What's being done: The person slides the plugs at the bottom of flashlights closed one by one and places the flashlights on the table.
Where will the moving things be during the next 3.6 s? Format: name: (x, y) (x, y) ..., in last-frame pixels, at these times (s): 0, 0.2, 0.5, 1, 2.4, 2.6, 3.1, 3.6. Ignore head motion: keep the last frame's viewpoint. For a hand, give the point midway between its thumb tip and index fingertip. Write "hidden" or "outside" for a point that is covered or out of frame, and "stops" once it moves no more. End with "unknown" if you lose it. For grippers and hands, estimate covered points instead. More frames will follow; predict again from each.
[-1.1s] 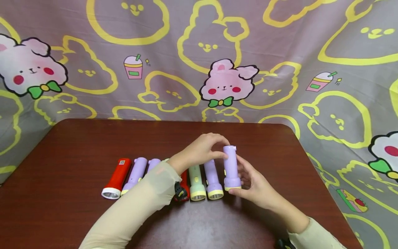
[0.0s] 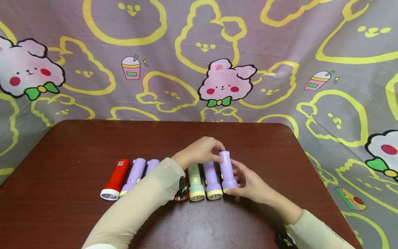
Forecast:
right hand: (228, 176) (227, 177) (227, 177) (226, 178) (228, 178) (228, 178) (229, 179) (237, 173)

